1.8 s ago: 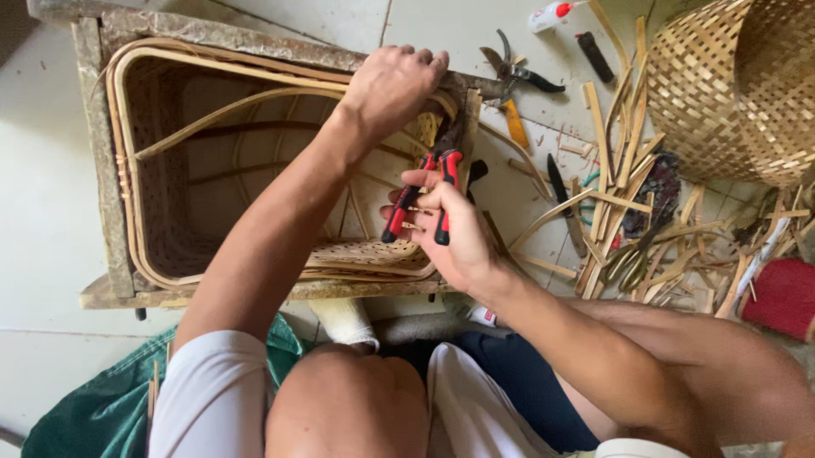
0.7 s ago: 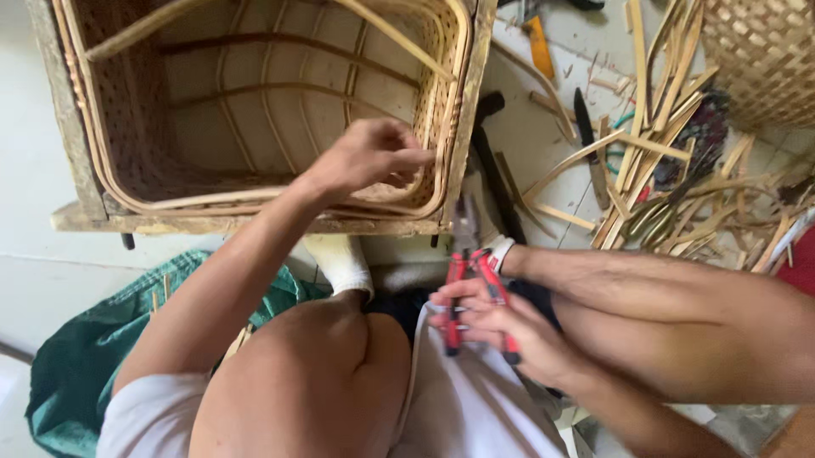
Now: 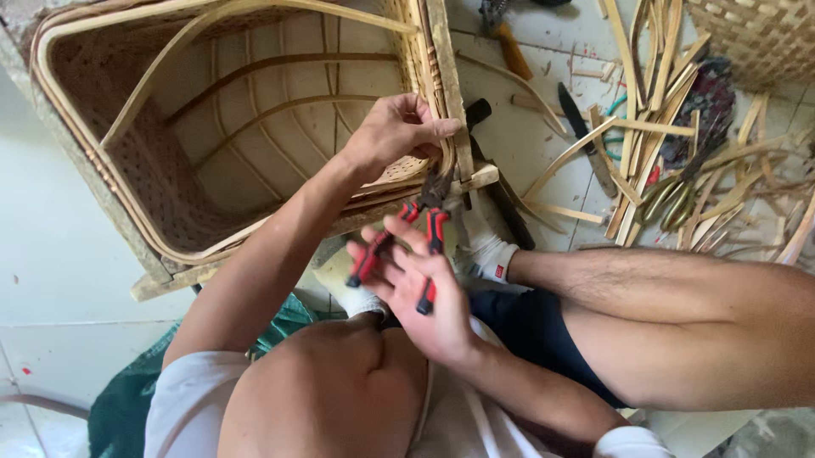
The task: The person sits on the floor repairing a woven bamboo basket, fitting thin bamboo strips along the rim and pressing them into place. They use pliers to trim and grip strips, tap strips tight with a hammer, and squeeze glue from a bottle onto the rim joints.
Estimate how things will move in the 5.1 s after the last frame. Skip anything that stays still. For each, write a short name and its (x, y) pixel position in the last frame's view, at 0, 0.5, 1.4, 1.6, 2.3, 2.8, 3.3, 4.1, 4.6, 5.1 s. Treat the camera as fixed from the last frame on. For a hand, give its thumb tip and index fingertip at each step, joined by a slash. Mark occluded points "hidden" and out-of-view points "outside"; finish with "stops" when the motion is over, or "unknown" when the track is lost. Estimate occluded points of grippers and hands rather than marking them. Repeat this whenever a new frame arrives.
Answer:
red and black pliers: (414, 229) (396, 222) (412, 204) (407, 228) (485, 122) (568, 106) (538, 179) (530, 163) stops
rectangular woven basket in wooden frame: (255, 108) (254, 112) (298, 104) (277, 107) (268, 106) (272, 93) (286, 105) (271, 94) (292, 86) (292, 93)
left hand: (452, 126)/(428, 127) (457, 133)/(430, 131) (473, 133)/(453, 134) (460, 126)/(444, 136) (421, 182)/(424, 172) (373, 216)/(349, 161) (350, 232)/(344, 187) (304, 197)/(258, 154) (153, 171)/(118, 170) (163, 176)/(105, 166)
right hand: (423, 259)/(392, 224) (405, 216)/(380, 204) (429, 208)/(412, 198) (437, 236)/(403, 234) (526, 121)/(510, 92) (557, 141)/(582, 148) (536, 204)/(550, 192) outside outside unknown

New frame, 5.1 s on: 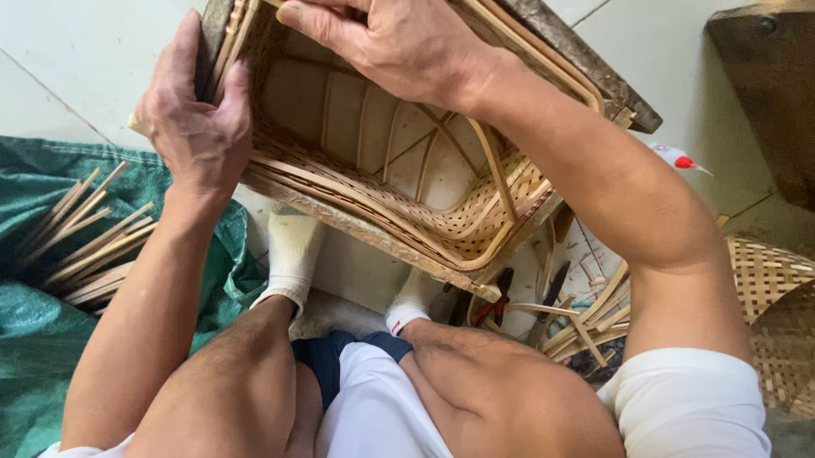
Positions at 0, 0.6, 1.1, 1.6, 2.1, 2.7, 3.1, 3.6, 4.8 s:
rectangular woven basket in wooden frame: (401, 127) (409, 99) (418, 99) (385, 128) (376, 108) (385, 124) (380, 126) (377, 114) (393, 134)
long arched bamboo strip: hidden (441, 87) (440, 79) (417, 89) stops
thin bamboo strip: hidden hidden hidden hidden hidden (493, 321) (534, 323) (512, 314) (535, 305)
left hand: (233, 77)/(194, 24) (234, 58)/outside (236, 65)/(253, 12) (274, 88)/(275, 55) (493, 237)/(484, 220) (398, 270)/(420, 222) (374, 266)/(399, 230) (463, 261)/(453, 252) (387, 248)/(418, 200)

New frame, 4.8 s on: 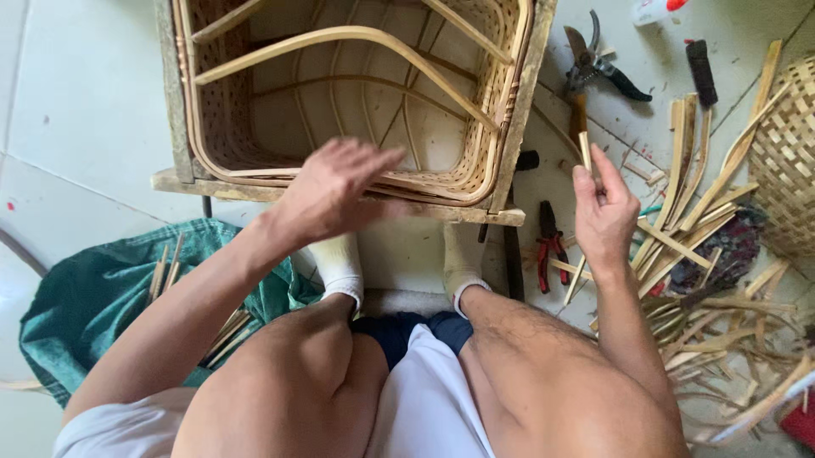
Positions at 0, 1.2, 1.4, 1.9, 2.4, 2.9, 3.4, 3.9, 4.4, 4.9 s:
red and black pliers: (550, 244) (550, 244) (557, 242) (640, 205) (524, 137) (496, 145) (589, 147) (562, 214) (567, 227) (568, 228)
rectangular woven basket in wooden frame: (350, 83) (339, 88) (339, 75) (338, 83) (350, 96) (346, 95) (336, 91) (339, 89) (363, 84) (325, 88)
left hand: (396, 197)/(403, 136) (444, 208)/(446, 197) (452, 204)/(452, 194) (457, 206)/(452, 195) (469, 205)/(468, 195) (466, 212)/(467, 201) (444, 229)/(445, 173) (407, 216)/(408, 174) (360, 205)/(347, 156) (360, 227)/(348, 180)
right hand: (580, 168)/(597, 143) (532, 263)/(563, 232) (543, 254)/(566, 233) (613, 228)/(616, 204) (578, 155)/(550, 126) (554, 148)/(539, 119) (620, 185)/(623, 157) (553, 231)/(559, 235) (559, 244)/(574, 243) (572, 219)/(588, 207)

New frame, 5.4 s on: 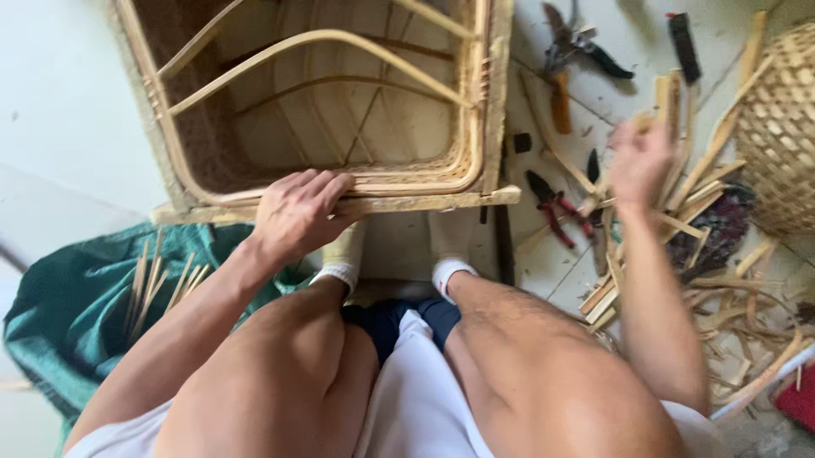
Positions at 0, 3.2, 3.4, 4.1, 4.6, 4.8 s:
rectangular woven basket in wooden frame: (318, 83) hidden (313, 84) (313, 84) (297, 92) (332, 100)
short curved bamboo strip: (641, 127) (452, 87) (463, 42) stops
right hand: (628, 118)/(632, 119) outside outside (618, 165)/(621, 155) (541, 100)/(537, 98) (600, 52)/(601, 46)

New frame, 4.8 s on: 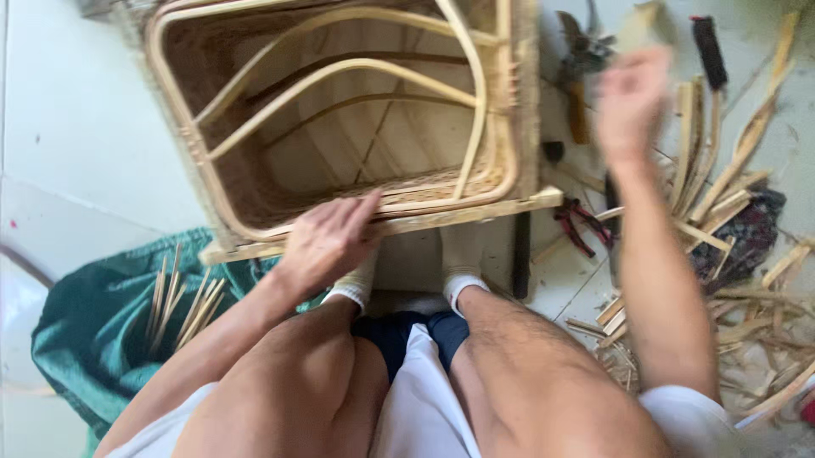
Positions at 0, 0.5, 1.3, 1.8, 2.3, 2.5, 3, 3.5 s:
rectangular woven basket in wooden frame: (344, 114) (356, 113) (362, 103) (346, 105) (329, 107) (321, 107) (319, 114) (332, 119)
short curved bamboo strip: (641, 38) (446, 127) (418, 68) (416, 63) (432, 121) (424, 102) (437, 102) (437, 102)
short curved bamboo strip: hidden hidden hidden hidden hidden hidden (661, 208) (688, 210)
left hand: (373, 237)/(374, 186) (380, 237)/(370, 212) (382, 241)/(374, 197) unknown
right hand: (622, 61)/(622, 55) (458, 5)/outside (411, 16)/outside (400, 16)/outside (398, 28)/outside (373, 57)/(379, 6) (671, 202)/(666, 211) (738, 187)/(729, 186)

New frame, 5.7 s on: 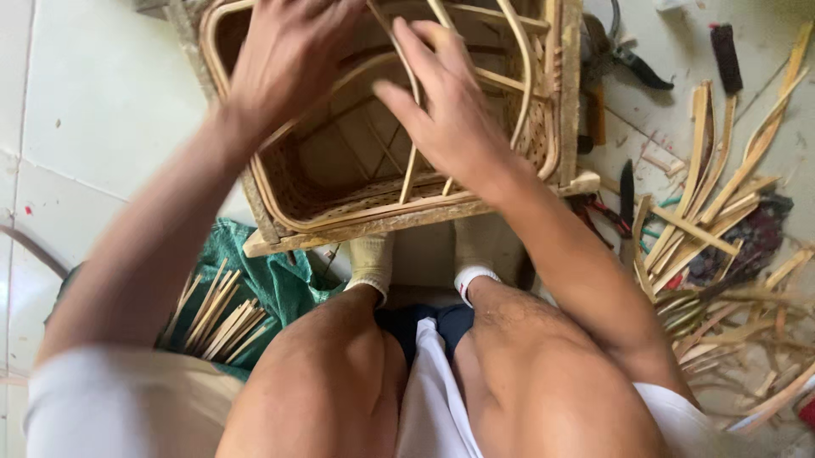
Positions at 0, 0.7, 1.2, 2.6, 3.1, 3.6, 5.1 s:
rectangular woven basket in wooden frame: hidden (368, 98) (369, 101) (427, 86) (427, 87) hidden (420, 84)
short curved bamboo strip: (415, 89) (440, 55) stops
short curved bamboo strip: hidden (636, 224) (670, 214) (403, 87) (403, 89) (399, 111) (407, 92)
right hand: (392, 74)/(402, 15) (644, 238)/(652, 231) (675, 203)/(683, 199) (365, 31)/outside (363, 33)/outside (355, 63)/(358, 14) (631, 238)/(638, 236)

